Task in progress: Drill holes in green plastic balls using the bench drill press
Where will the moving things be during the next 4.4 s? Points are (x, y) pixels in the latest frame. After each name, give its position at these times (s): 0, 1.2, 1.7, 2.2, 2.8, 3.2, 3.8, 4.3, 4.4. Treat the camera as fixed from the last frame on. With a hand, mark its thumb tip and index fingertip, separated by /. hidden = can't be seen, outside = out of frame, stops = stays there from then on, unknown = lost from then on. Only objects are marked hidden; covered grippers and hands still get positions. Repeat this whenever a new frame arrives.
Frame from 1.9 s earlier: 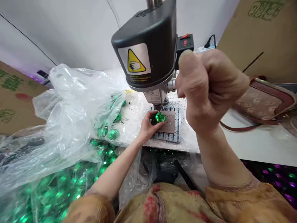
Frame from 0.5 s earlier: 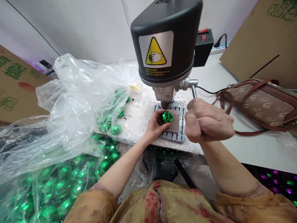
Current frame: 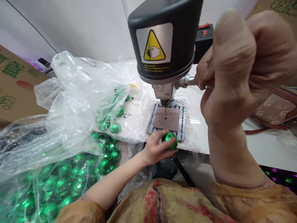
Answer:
green faceted plastic ball: (120, 112) (138, 106) (168, 110) (174, 121) (176, 113) (178, 113) (177, 116) (170, 115) (170, 115)
drill press feed lever: (197, 81) (199, 80) (208, 76) (206, 78) (207, 76) (219, 64) (214, 68) (201, 81) (199, 83)
left hand: (174, 149)/(176, 140) (135, 103)/(136, 100) (158, 111)/(155, 105) (153, 116)/(150, 113) (164, 115)/(161, 109) (164, 114)/(161, 109) (170, 121)/(164, 110) stops

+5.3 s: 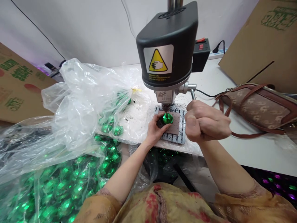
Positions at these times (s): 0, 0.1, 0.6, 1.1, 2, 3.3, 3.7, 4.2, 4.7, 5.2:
green faceted plastic ball: (168, 119) (168, 119) (174, 155) hidden hidden hidden hidden hidden hidden hidden
green faceted plastic ball: hidden hidden hidden hidden (146, 108) (167, 119) (168, 118) (167, 119) (167, 119) (163, 126)
drill press feed lever: (193, 95) (193, 97) (198, 90) (194, 89) (196, 86) (198, 85) (198, 88) (193, 94) (199, 83) (199, 80)
left hand: (171, 124)/(164, 114) (171, 125)/(165, 114) (177, 163)/(176, 153) (155, 148)/(159, 146) (143, 105)/(146, 101) (171, 124)/(165, 113) (171, 123)/(165, 114) (171, 124)/(165, 116) (170, 125)/(164, 114) (168, 133)/(162, 125)

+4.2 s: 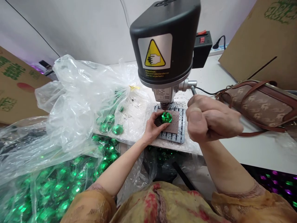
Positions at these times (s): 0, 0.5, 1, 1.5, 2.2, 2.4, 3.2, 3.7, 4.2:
green faceted plastic ball: (166, 118) (166, 118) (162, 125) hidden hidden hidden hidden hidden hidden
green faceted plastic ball: hidden hidden hidden hidden hidden (132, 106) (155, 118) (161, 114) (166, 118)
drill press feed lever: (194, 92) (201, 79) (202, 75) (196, 81) (197, 75) (199, 75) (204, 70) stops
left hand: (170, 123)/(164, 115) (170, 124)/(163, 113) (167, 133)/(161, 124) (165, 160)/(171, 153) (125, 106)/(126, 104) (133, 102)/(133, 99) (155, 118)/(152, 111) (163, 118)/(159, 108) (168, 123)/(164, 111)

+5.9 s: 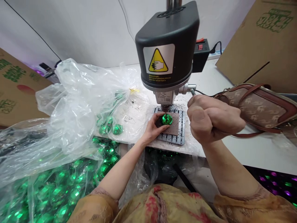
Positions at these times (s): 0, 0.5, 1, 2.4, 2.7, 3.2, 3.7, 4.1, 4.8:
green faceted plastic ball: (167, 120) (167, 120) (174, 155) hidden hidden hidden hidden hidden hidden
clear plastic bag of green balls: (87, 100) (87, 100) (87, 100) hidden (75, 55) (72, 46) (81, 63) (97, 93) (97, 93)
drill press feed lever: (193, 93) (194, 96) (198, 88) (199, 85) (201, 82) (203, 80) (201, 82) (198, 85) (200, 82)
left hand: (170, 126)/(165, 116) (170, 126)/(165, 115) (175, 160)/(178, 153) unknown
right hand: (191, 110)/(206, 128) (186, 118)/(201, 132) unknown

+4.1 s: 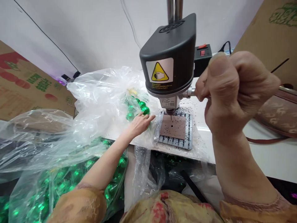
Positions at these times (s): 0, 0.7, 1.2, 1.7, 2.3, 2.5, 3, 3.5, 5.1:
green faceted plastic ball: hidden (142, 119) (146, 118) (144, 120) (161, 128) (162, 126) (167, 121) (172, 123) (172, 124)
drill press feed lever: (197, 92) (199, 90) (200, 90) (198, 91) (202, 92) (201, 92) (200, 93) (200, 93) (194, 102)
left hand: (148, 120)/(153, 115) (142, 125)/(139, 116) (145, 121)/(144, 114) (148, 125)/(142, 116) (155, 122)/(161, 122) (160, 125)/(158, 118) (171, 126)/(166, 115) (178, 128)/(171, 115) (178, 129)/(171, 117)
right hand: (214, 61)/(222, 101) (213, 60)/(221, 102) (215, 61)/(219, 100) (215, 66)/(217, 101) (218, 66)/(215, 101) (219, 67)/(219, 99) (216, 66)/(219, 96) (214, 66)/(216, 98) (190, 124)/(207, 135)

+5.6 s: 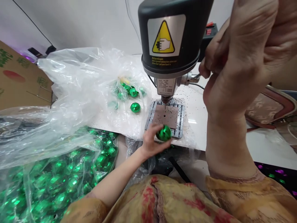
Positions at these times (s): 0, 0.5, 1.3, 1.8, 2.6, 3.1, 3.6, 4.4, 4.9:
green faceted plastic ball: (135, 108) (135, 108) (159, 110) (166, 112) (165, 113) (165, 113) (165, 113) hidden hidden
green faceted plastic ball: hidden hidden (142, 86) (142, 86) (142, 86) (142, 86) (142, 86) (132, 92) (130, 94)
drill press feed lever: (201, 74) (197, 74) (209, 69) (210, 68) (199, 78) (196, 82) (199, 74) (201, 72) (202, 68)
left hand: (171, 139)/(164, 125) (140, 119)/(141, 115) (159, 107)/(156, 105) (168, 116)/(163, 107) (168, 118)/(163, 109) (168, 118)/(163, 107) (168, 117)/(162, 108) (134, 96)/(134, 95) (128, 91)/(127, 91)

